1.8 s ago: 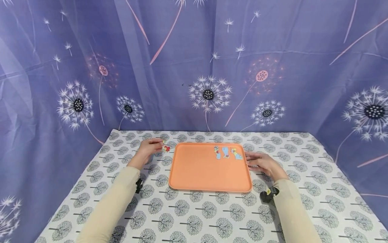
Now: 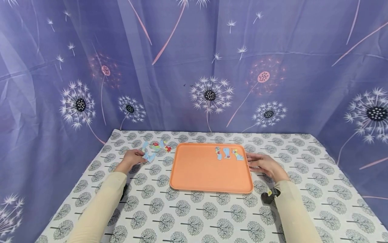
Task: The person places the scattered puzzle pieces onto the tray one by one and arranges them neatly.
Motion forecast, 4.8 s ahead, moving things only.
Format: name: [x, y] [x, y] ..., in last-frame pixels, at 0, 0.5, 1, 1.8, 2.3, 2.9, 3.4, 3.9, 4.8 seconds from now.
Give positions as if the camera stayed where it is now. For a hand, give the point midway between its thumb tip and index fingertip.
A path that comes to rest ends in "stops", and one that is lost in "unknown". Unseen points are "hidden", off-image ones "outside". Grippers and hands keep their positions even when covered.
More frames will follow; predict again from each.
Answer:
wide light blue puzzle piece: [147, 156] [147, 156] [149, 154] [165, 147] [176, 144] [190, 141] [199, 142] [207, 144] [210, 151]
left hand: [147, 158] [147, 156] [149, 152] [164, 147] [176, 144] [190, 140] [199, 143] [207, 144] [211, 149]

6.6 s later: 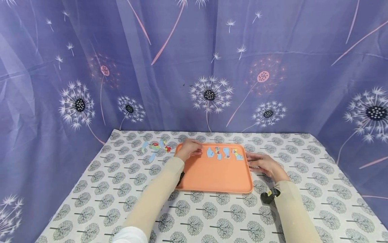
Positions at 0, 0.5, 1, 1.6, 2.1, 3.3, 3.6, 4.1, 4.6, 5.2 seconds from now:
narrow light blue puzzle piece: [152, 159] [152, 159] [152, 159] [152, 159] [152, 158] [158, 153] [168, 148] [186, 144] [198, 146] [203, 151]
left hand: [205, 146] [192, 139] [167, 139] [153, 152] [155, 155] [160, 151] [169, 146] [187, 142] [200, 145] [205, 150]

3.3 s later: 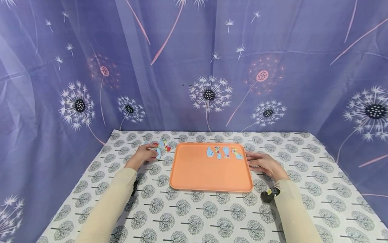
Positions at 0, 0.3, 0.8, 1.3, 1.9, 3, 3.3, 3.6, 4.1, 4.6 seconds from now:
narrow light blue puzzle piece: [158, 153] [168, 148] [186, 144] [198, 146] [203, 151] stops
left hand: [160, 151] [169, 146] [187, 141] [199, 144] [205, 149] [200, 147] [191, 142] [180, 138] [159, 137] [143, 142]

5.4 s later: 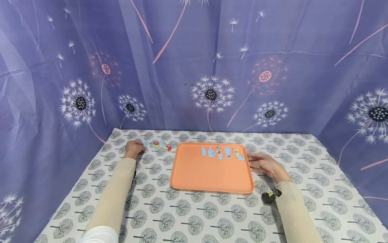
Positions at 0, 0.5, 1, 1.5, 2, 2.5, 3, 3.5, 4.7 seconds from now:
blue and yellow puzzle piece: [145, 144] [146, 144] [146, 145] [157, 141] [177, 139] [191, 144] [195, 149] stops
left hand: [146, 146] [145, 146] [146, 144] [157, 140] [178, 138] [192, 144] [197, 149] [197, 150] [160, 138]

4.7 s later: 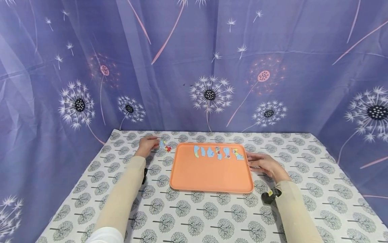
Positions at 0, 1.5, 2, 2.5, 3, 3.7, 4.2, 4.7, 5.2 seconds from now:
green and red puzzle piece: hidden [157, 145] [167, 143] [181, 146] [188, 150] stops
left hand: [160, 139] [157, 143] [166, 141] [180, 143] [189, 147] [189, 149] [185, 146] [171, 141] [170, 147]

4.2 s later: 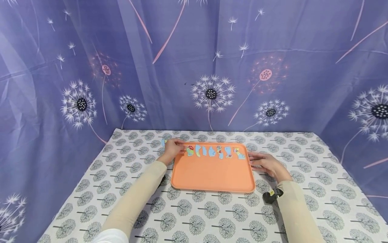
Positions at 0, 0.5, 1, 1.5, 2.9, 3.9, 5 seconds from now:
red and pink puzzle piece: [170, 148] [170, 148] [170, 148] [170, 147] [200, 143] [236, 156] [240, 165]
left hand: [187, 145] [173, 141] [171, 146] [172, 148] [200, 141] [238, 156] [242, 163]

